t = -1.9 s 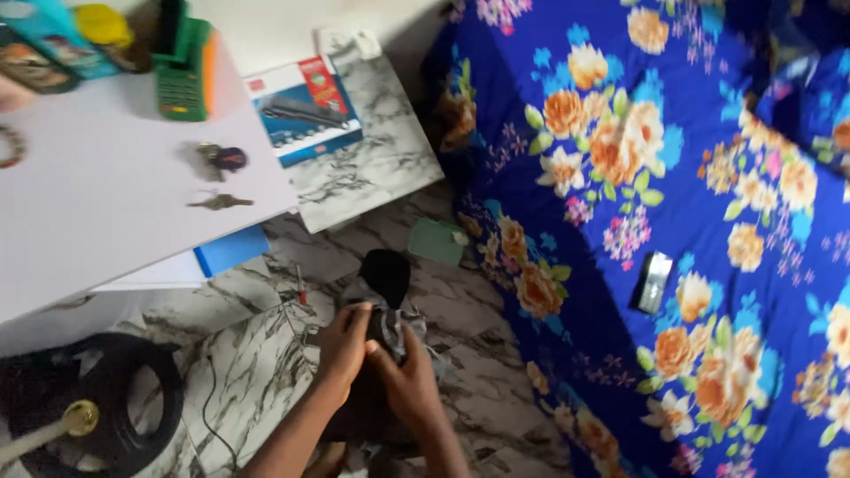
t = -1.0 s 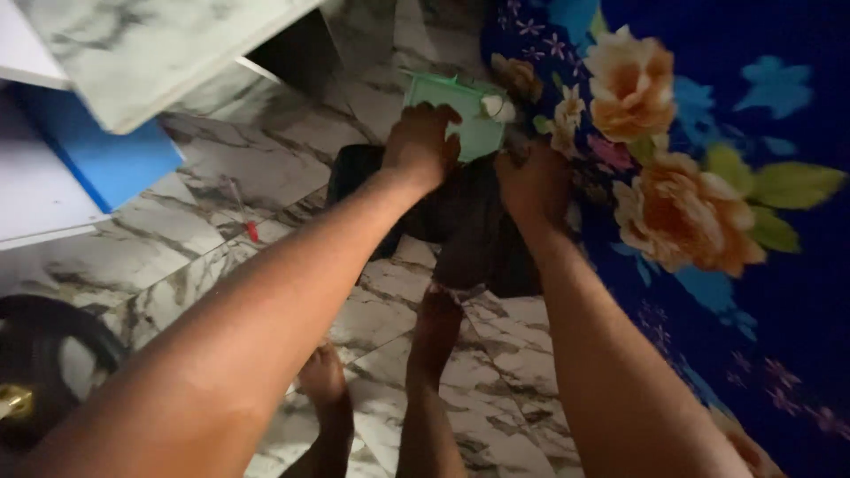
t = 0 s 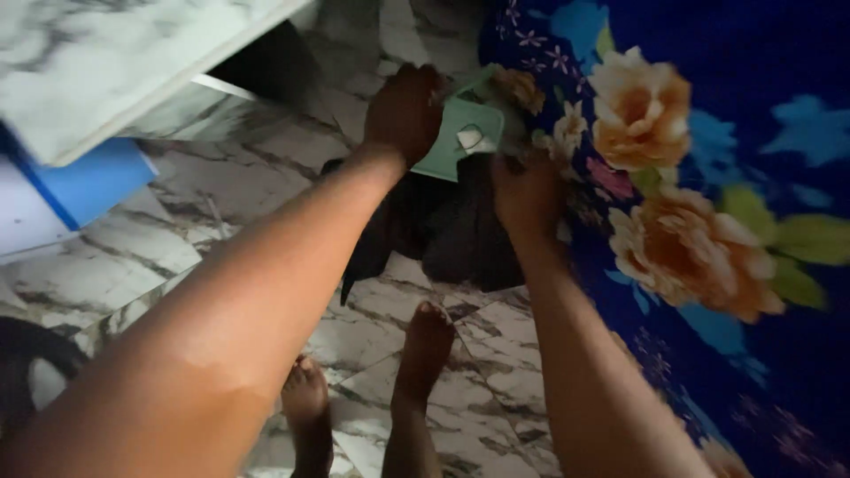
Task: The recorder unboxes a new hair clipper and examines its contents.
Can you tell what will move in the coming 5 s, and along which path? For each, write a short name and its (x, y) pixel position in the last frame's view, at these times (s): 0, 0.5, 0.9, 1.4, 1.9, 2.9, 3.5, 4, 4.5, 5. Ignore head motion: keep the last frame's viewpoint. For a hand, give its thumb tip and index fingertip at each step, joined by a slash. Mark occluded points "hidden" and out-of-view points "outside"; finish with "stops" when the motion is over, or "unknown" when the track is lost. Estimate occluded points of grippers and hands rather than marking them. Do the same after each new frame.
black cloth: (471, 228) outside hidden hidden hidden hidden hidden hidden hidden hidden
green tail comb: (462, 85) (389, 327) hidden hidden hidden hidden hidden hidden hidden hidden
left hand: (429, 101)/(431, 89) (372, 348)/(364, 306) unknown
right hand: (494, 159)/(515, 157) (485, 421)/(451, 406) unknown

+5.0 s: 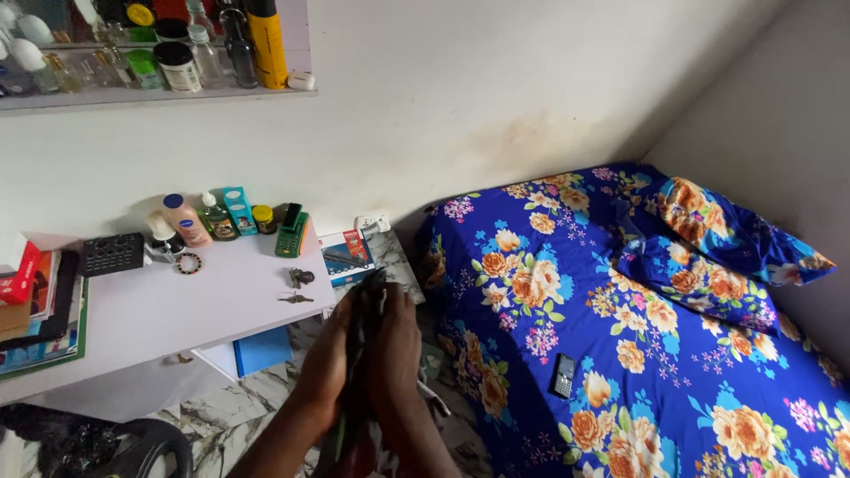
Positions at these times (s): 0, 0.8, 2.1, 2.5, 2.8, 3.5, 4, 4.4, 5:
black cloth: (361, 385) (340, 403) (270, 410) (280, 404) (297, 395) (312, 382) (262, 429) (273, 428) (309, 403)
green tail comb: (326, 293) (329, 292) (277, 296) (275, 311) (281, 313) (294, 318) (218, 336) (225, 311) (267, 308)
left hand: (339, 303)/(365, 297) (315, 292)/(336, 271) (268, 280)/(282, 265) (274, 294)/(284, 285) (294, 312)/(310, 305) (285, 303)/(307, 304) (193, 278)/(213, 275) (198, 293)/(220, 282) (273, 326)/(286, 318)
right hand: (378, 307)/(389, 292) (334, 338)/(339, 316) (268, 362)/(271, 333) (291, 326)/(291, 325) (294, 321)/(305, 311) (347, 302)/(341, 316) (242, 422)/(247, 415) (262, 389)/(264, 392) (308, 353)/(316, 362)

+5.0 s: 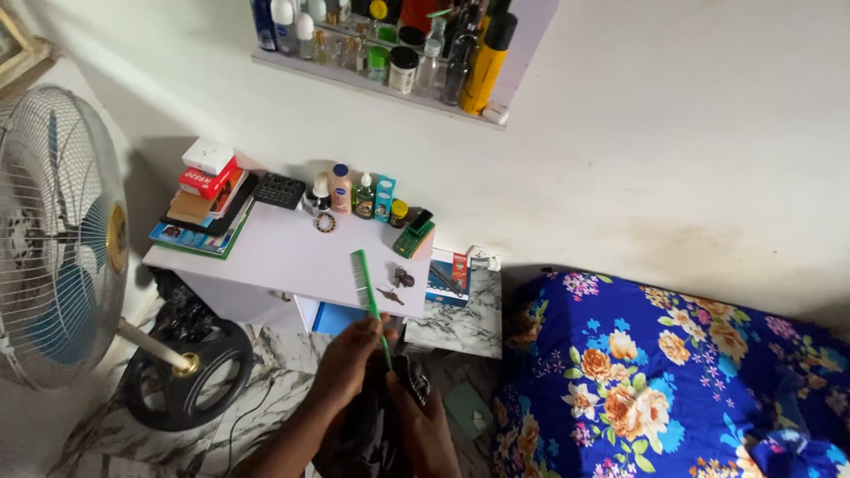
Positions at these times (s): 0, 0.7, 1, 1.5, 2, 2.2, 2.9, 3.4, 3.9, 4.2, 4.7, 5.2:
black cloth: (372, 418) (374, 304) (393, 275) (387, 253) (380, 245) (381, 248) (382, 241) (380, 243) (381, 241) (382, 240) (381, 243) (373, 259)
green tail comb: (373, 305) (372, 210) (378, 203) (383, 179) (402, 190) (405, 193) (399, 186) (398, 191) (398, 189) (397, 186) hidden hidden
left hand: (372, 326)/(383, 321) (379, 214)/(384, 225) (363, 188)/(364, 199) (359, 175)/(364, 181) (386, 191)/(391, 195) (388, 193)/(395, 200) (382, 187)/(388, 192) (378, 189)/(381, 196) (379, 186)/(383, 196) (379, 185)/(381, 193) (375, 188)/(379, 196) (359, 239)/(365, 244)
right hand: (392, 373)/(392, 380) (413, 251)/(409, 263) (425, 220)/(423, 233) (419, 202)/(416, 213) (400, 192)/(404, 193) (401, 195)/(404, 205) (395, 188)/(405, 185) (392, 189)/(402, 185) (392, 188)/(402, 184) (392, 187)/(403, 183) (394, 191)/(404, 190) (389, 219)/(391, 231)

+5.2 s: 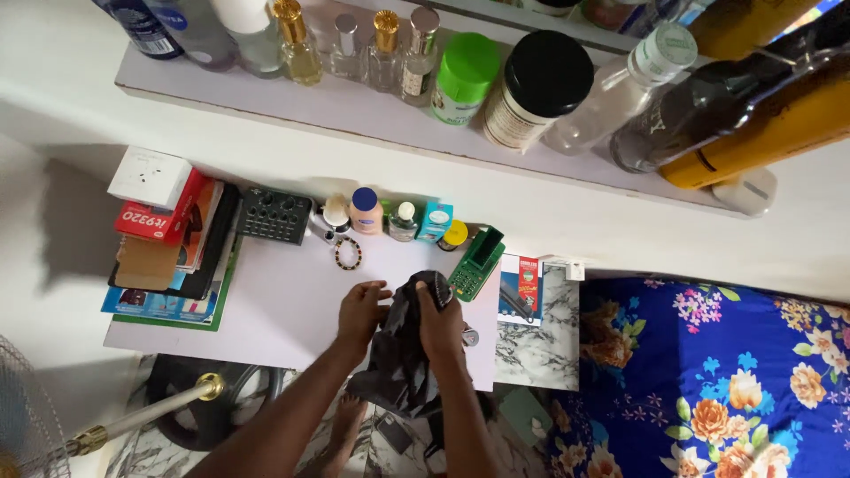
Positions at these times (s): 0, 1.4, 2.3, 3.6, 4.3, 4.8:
black cloth: (401, 352) outside outside (524, 442) stops
small white case: (538, 429) (538, 429) (538, 429) (538, 429) (577, 419) (567, 420)
left hand: (377, 286)/(385, 285) outside (554, 457)/(551, 449) (552, 408)/(560, 387) (565, 399)/(564, 395) (553, 406)/(551, 399)
right hand: (420, 285)/(422, 292) outside (559, 473)/(565, 466) (556, 406)/(563, 406) (560, 416)/(556, 416) (558, 424)/(550, 425)

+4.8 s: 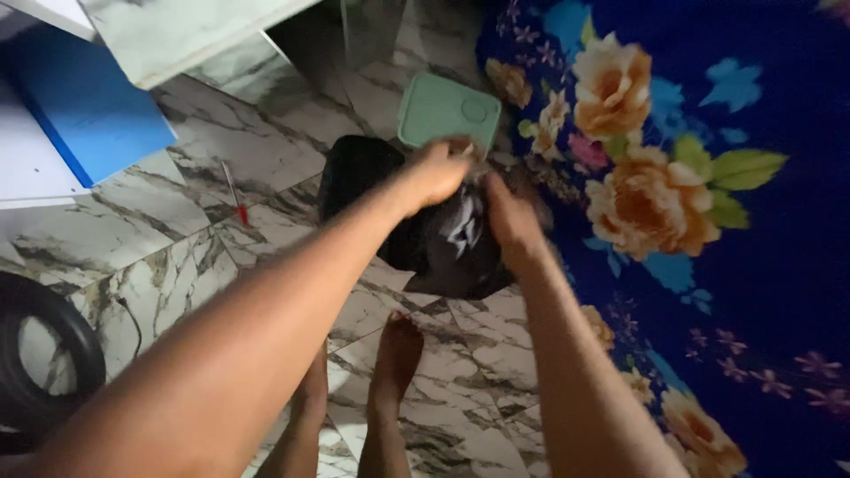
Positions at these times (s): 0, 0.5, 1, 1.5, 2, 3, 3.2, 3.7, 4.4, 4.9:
black cloth: (458, 242) (322, 392) outside outside outside outside (170, 463) (432, 312) (457, 237) (453, 236)
small white case: (469, 151) (365, 228) (153, 224) outside outside hidden hidden hidden hidden hidden
left hand: (472, 152)/(471, 144) (266, 226)/(315, 245) outside unknown
right hand: (491, 177)/(490, 189) (291, 286)/(306, 280) outside unknown

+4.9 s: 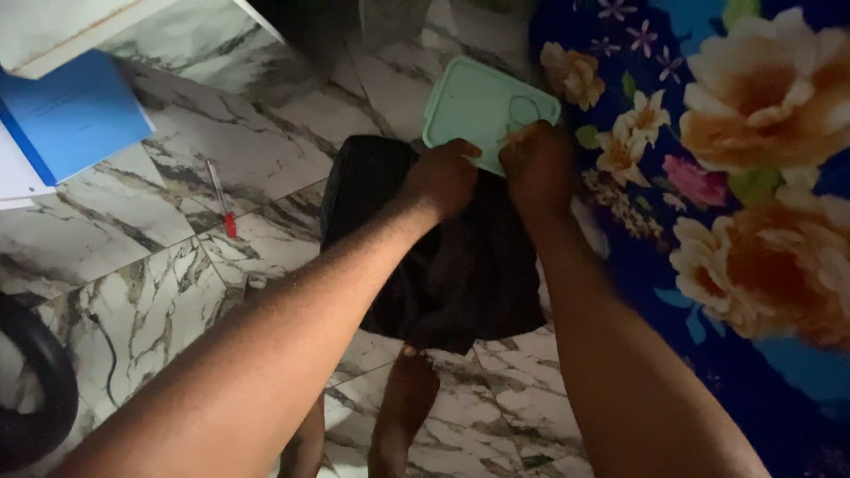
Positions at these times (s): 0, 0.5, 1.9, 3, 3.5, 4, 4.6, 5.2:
right hand: (509, 146)/(519, 140) (513, 123)/(525, 130) unknown

